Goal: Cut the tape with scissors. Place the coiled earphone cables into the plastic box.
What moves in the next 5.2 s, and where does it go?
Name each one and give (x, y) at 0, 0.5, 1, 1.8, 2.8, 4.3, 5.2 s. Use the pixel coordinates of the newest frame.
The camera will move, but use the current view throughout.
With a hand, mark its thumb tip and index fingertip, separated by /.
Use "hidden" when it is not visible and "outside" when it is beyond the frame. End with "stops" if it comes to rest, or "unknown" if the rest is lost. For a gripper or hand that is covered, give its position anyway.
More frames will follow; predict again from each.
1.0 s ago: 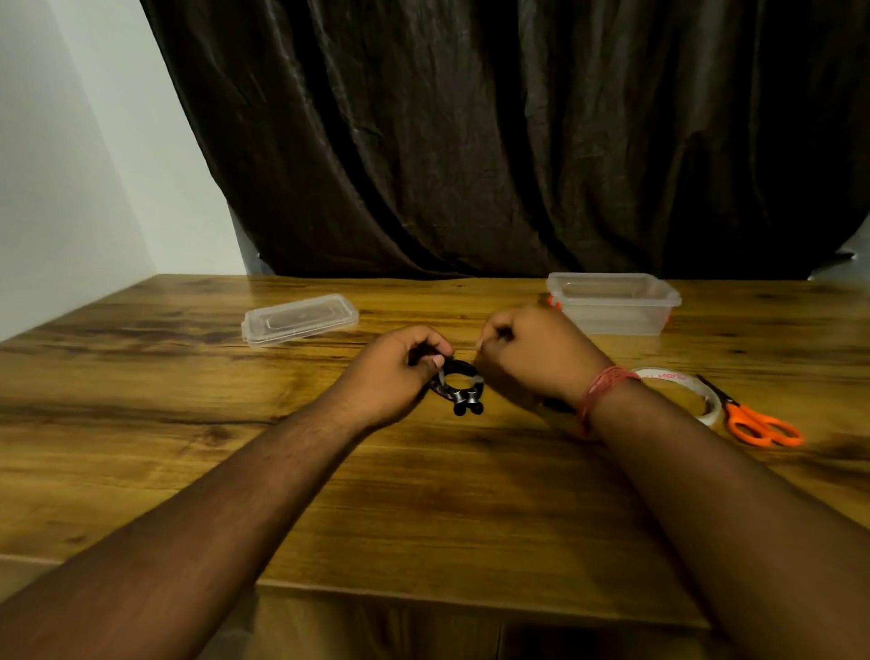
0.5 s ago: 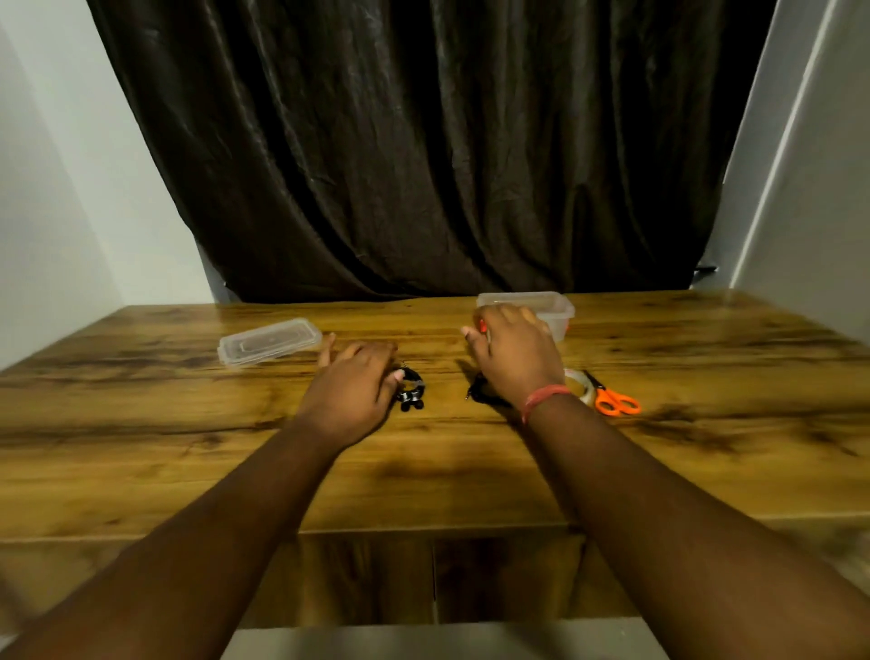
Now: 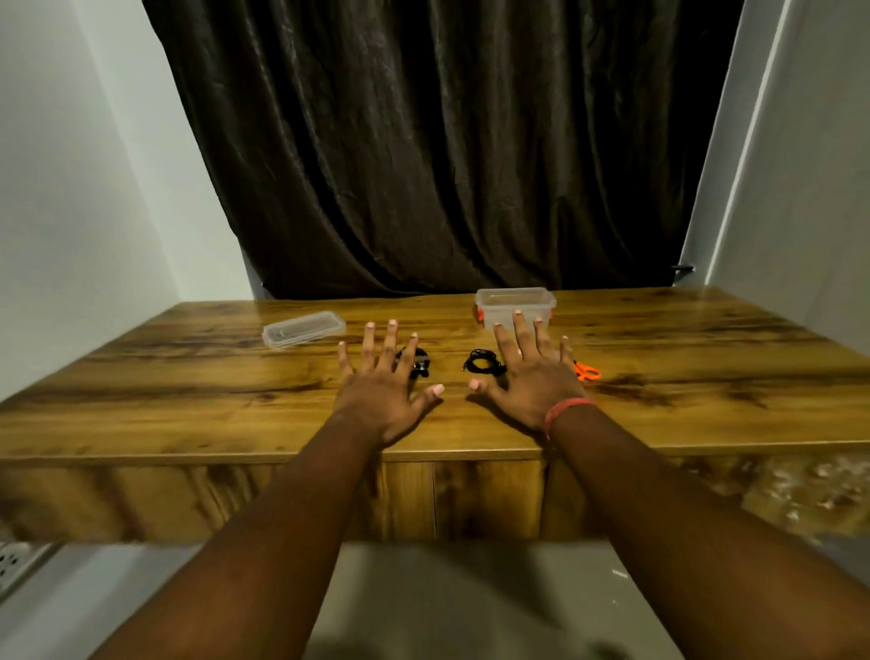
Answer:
coiled black earphone cable: (419, 363) (419, 363) (419, 363) (402, 354) (501, 297) hidden (516, 297)
coiled black earphone cable: (483, 362) (483, 362) (483, 362) (483, 362) (483, 362) (525, 266) (539, 285)
left hand: (441, 384)/(412, 328) (406, 354)/(389, 337) (395, 396)/(394, 395) (395, 357)/(399, 357) (481, 307)/(487, 304) (507, 272)/(515, 271) (474, 309)/(477, 293)
right hand: (473, 378)/(502, 321) (471, 366)/(489, 320) (448, 386)/(448, 378) (420, 353)/(427, 357) (514, 292)/(514, 297) (538, 268)/(538, 262) (574, 295)/(571, 301)

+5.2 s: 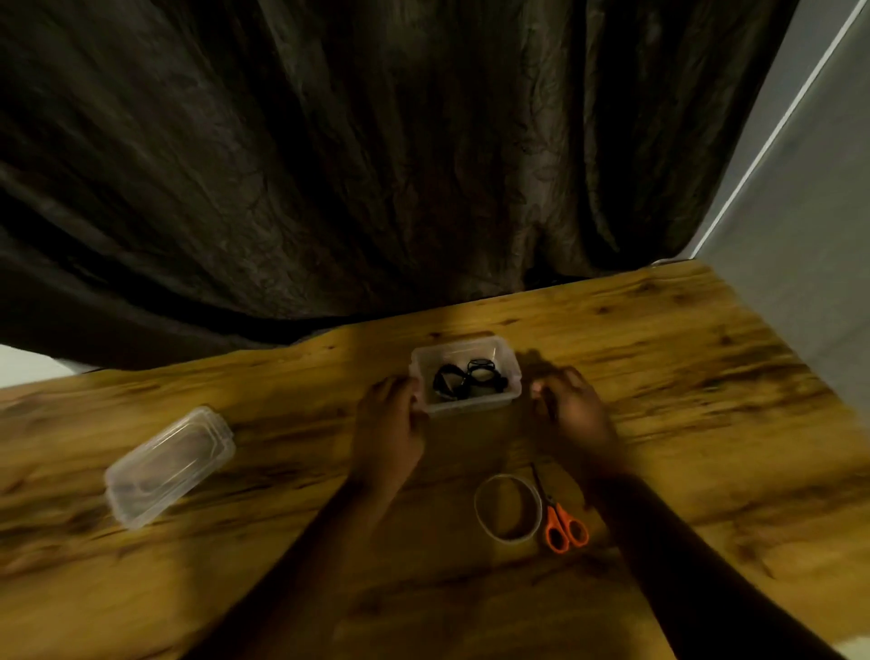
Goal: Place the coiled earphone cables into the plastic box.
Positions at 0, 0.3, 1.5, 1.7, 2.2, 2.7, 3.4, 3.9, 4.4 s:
clear plastic lid: (170, 465) (223, 442) (268, 476) (310, 439) (454, 372) (463, 366) (353, 412) (342, 420) (342, 420)
clear plastic box: (466, 376) (466, 376) (466, 376) (466, 376) (466, 376) (465, 375) (354, 422) (344, 428) (344, 428)
roll of clear tape: (508, 508) (508, 508) (508, 508) (508, 508) (508, 508) (508, 508) (508, 508) (490, 504) (471, 415)
orange-handled scissors: (557, 517) (557, 517) (557, 517) (557, 517) (557, 517) (557, 517) (557, 517) (538, 514) (540, 408)
left hand: (403, 424)/(403, 392) (274, 478)/(263, 448) (221, 508)/(215, 488) (258, 481)/(246, 454) (416, 403)/(407, 367) (423, 400)/(414, 372) (299, 454)/(267, 415) (501, 627)/(486, 588) (502, 489)/(480, 447)
right hand: (539, 402)/(533, 401) (565, 509)/(560, 475) (287, 484)/(300, 461) (348, 444)/(349, 424) (495, 399)/(502, 376) (506, 387)/(506, 366) (389, 427)/(408, 389) (555, 586)/(550, 552) (556, 445)/(544, 419)

